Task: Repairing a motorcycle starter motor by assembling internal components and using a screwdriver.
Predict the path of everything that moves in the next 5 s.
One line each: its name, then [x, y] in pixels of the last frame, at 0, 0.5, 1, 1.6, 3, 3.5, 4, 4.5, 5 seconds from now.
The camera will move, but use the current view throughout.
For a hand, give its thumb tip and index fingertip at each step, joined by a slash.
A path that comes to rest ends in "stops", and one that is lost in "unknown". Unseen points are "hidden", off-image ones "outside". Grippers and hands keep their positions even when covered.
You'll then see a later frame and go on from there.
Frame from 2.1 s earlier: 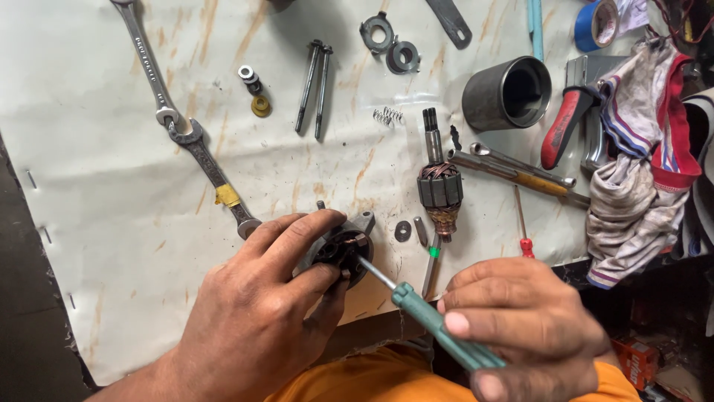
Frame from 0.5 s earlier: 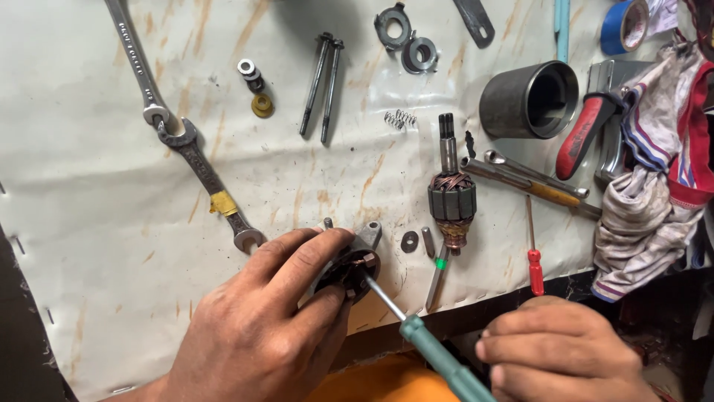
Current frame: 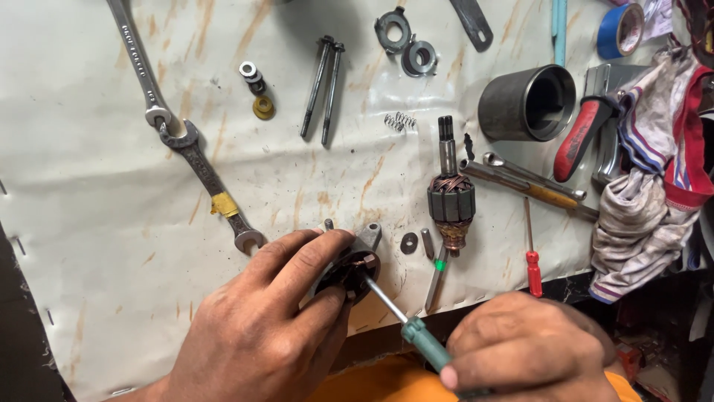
green-handled screwdriver: [426, 344] [437, 340] [433, 347] [428, 350] [439, 347] [440, 335] [446, 349] [454, 341] [458, 347]
left hand: [337, 311]/[335, 295] [333, 309]/[332, 292] [333, 310]/[331, 296] [333, 309]/[331, 295] [334, 306]/[328, 299] [332, 302]/[329, 284] [324, 311]/[323, 293] [335, 305]/[332, 282] [351, 317]/[346, 242]
right hand: [495, 396]/[475, 365] [453, 381]/[476, 343] [457, 368]/[478, 346] [475, 378]/[461, 346] [431, 371]/[470, 345] [428, 373]/[452, 349] [414, 360]/[431, 327] [416, 350]/[439, 320] [428, 354]/[426, 317]

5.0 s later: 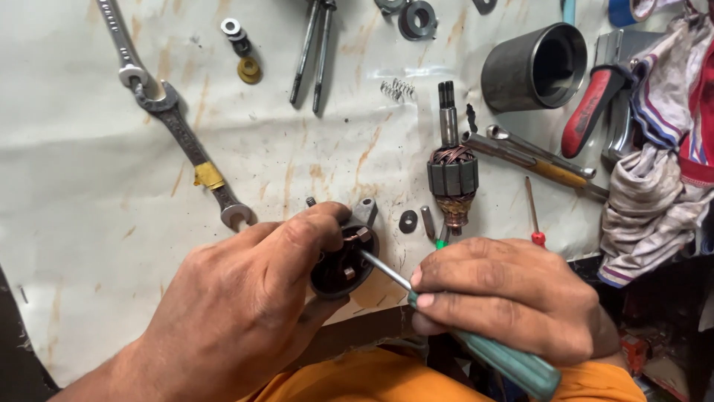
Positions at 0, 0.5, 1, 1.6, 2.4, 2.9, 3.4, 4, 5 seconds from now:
green-handled screwdriver: [452, 326] [448, 324] [455, 318] [477, 297] [466, 317] [484, 300] [551, 180] [554, 220] [417, 296]
left hand: [343, 300]/[337, 220] [345, 295]/[334, 214] [341, 297]/[334, 222] [352, 297]/[335, 215] [351, 285]/[336, 218] [352, 286]/[334, 219] [353, 289]/[318, 212] [353, 292]/[317, 203] [350, 298]/[325, 211]
right hand: [420, 335]/[419, 295] [404, 330]/[423, 293] [399, 318]/[431, 285] [424, 297]/[442, 259] [404, 328]/[426, 278] [419, 312]/[443, 263] [488, 171]/[536, 104] [512, 201]/[538, 172] [385, 297]/[421, 290]

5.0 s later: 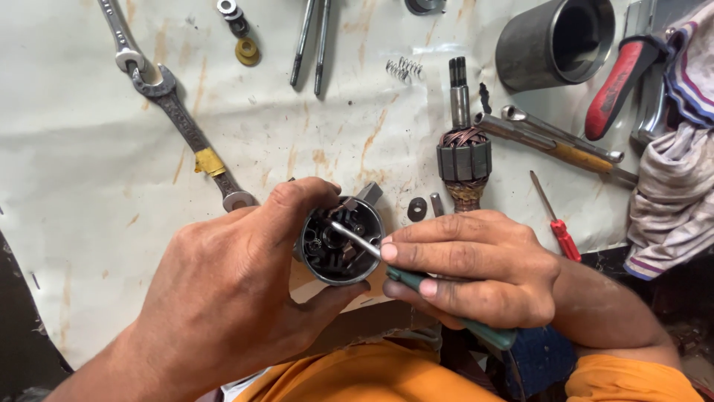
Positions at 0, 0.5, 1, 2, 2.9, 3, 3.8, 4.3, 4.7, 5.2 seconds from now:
green-handled screwdriver: [422, 284] [418, 290] [437, 312] [496, 225] [641, 121] [671, 101] [611, 145] stops
round motor end cap with brushes: [341, 239] [342, 243] [341, 249] [344, 264] [329, 253] [324, 248] [336, 253] [336, 253] [327, 257] [331, 246]
left hand: [354, 288]/[327, 196] [353, 289]/[331, 204] [350, 302]/[326, 205] [285, 247]/[310, 212] [279, 206]/[281, 199] [273, 199]/[274, 185] [268, 199]/[253, 172] [278, 213]/[259, 186] [291, 296]/[294, 259] [314, 305]/[313, 225]
right hand: [390, 286]/[425, 278] [386, 289]/[434, 292] [407, 306]/[447, 308] [482, 238]/[508, 210] [579, 107]/outside [626, 99]/outside [491, 126]/[500, 106] [421, 96]/[414, 95] [411, 103]/[403, 88] [363, 298]/[335, 287]

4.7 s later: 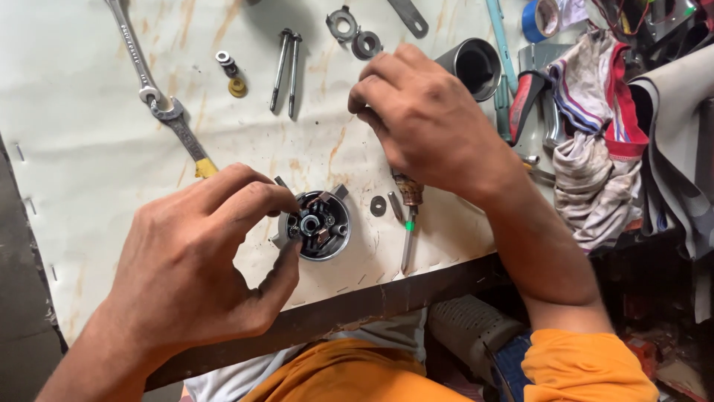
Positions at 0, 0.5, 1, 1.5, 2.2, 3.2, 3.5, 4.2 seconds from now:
round motor end cap with brushes: [316, 224] [319, 229] [329, 229] [328, 228] [333, 227] [333, 231] [334, 232] [323, 228]
left hand: [289, 244]/[291, 210] [307, 271]/[304, 203] [303, 265]/[303, 209] [301, 258]/[307, 207] [302, 255]/[305, 210] [307, 258]/[308, 214] [309, 262]/[309, 217] [323, 263]/[306, 235]
right hand: [371, 111]/[364, 99] [345, 250]/[322, 237] [349, 251]/[324, 239] [357, 238]/[324, 233] [345, 231]/[338, 227] [342, 242]/[325, 229] [350, 250]/[334, 231] [377, 268]/[364, 255]

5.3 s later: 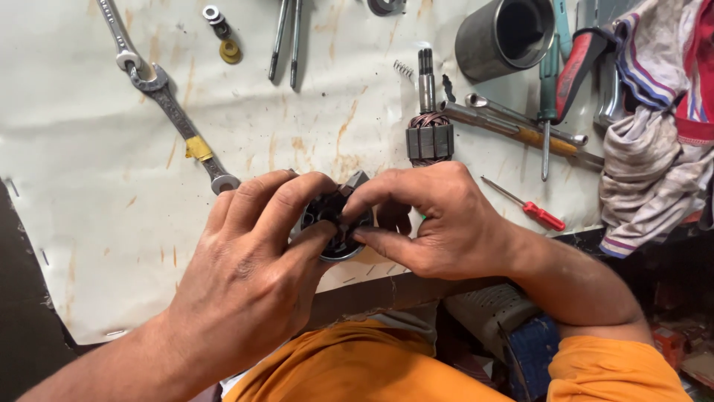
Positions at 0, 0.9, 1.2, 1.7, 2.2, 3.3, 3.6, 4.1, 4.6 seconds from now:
left hand: [310, 260]/[325, 226] [313, 260]/[328, 223] [315, 262]/[320, 234] [310, 261]/[325, 227] [305, 264]/[320, 229] [305, 264]/[312, 232] [302, 270]/[307, 240] [313, 261]/[315, 234] [318, 246]/[309, 239]
right hand: [360, 236]/[349, 213] [357, 227]/[361, 215] [355, 236]/[364, 228] [345, 245]/[365, 219] [345, 229]/[357, 211] [357, 234]/[367, 220] [354, 238]/[365, 225] [353, 244]/[373, 233] [349, 241]/[362, 234]

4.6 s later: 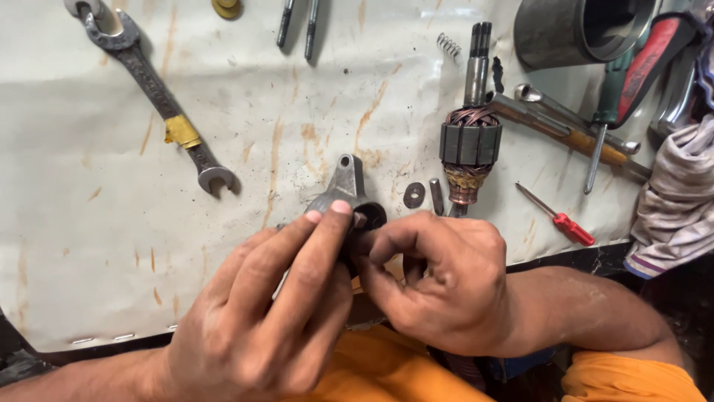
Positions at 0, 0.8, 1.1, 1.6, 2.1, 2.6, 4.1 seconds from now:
round motor end cap with brushes: [346, 223] [345, 230] [343, 235] [337, 228] [334, 225] [334, 236] [346, 253]
left hand: [327, 260]/[317, 252] [335, 257]/[324, 232] [342, 276]/[347, 238] [332, 276]/[339, 231] [329, 275]/[332, 235] [332, 284]/[333, 247] [331, 305]/[342, 256]
right hand: [362, 251]/[380, 247] [392, 251]/[403, 225] [405, 230]/[417, 211] [692, 131]/outside [593, 112]/[639, 102] [392, 219]/[397, 200] [389, 282]/[383, 273]

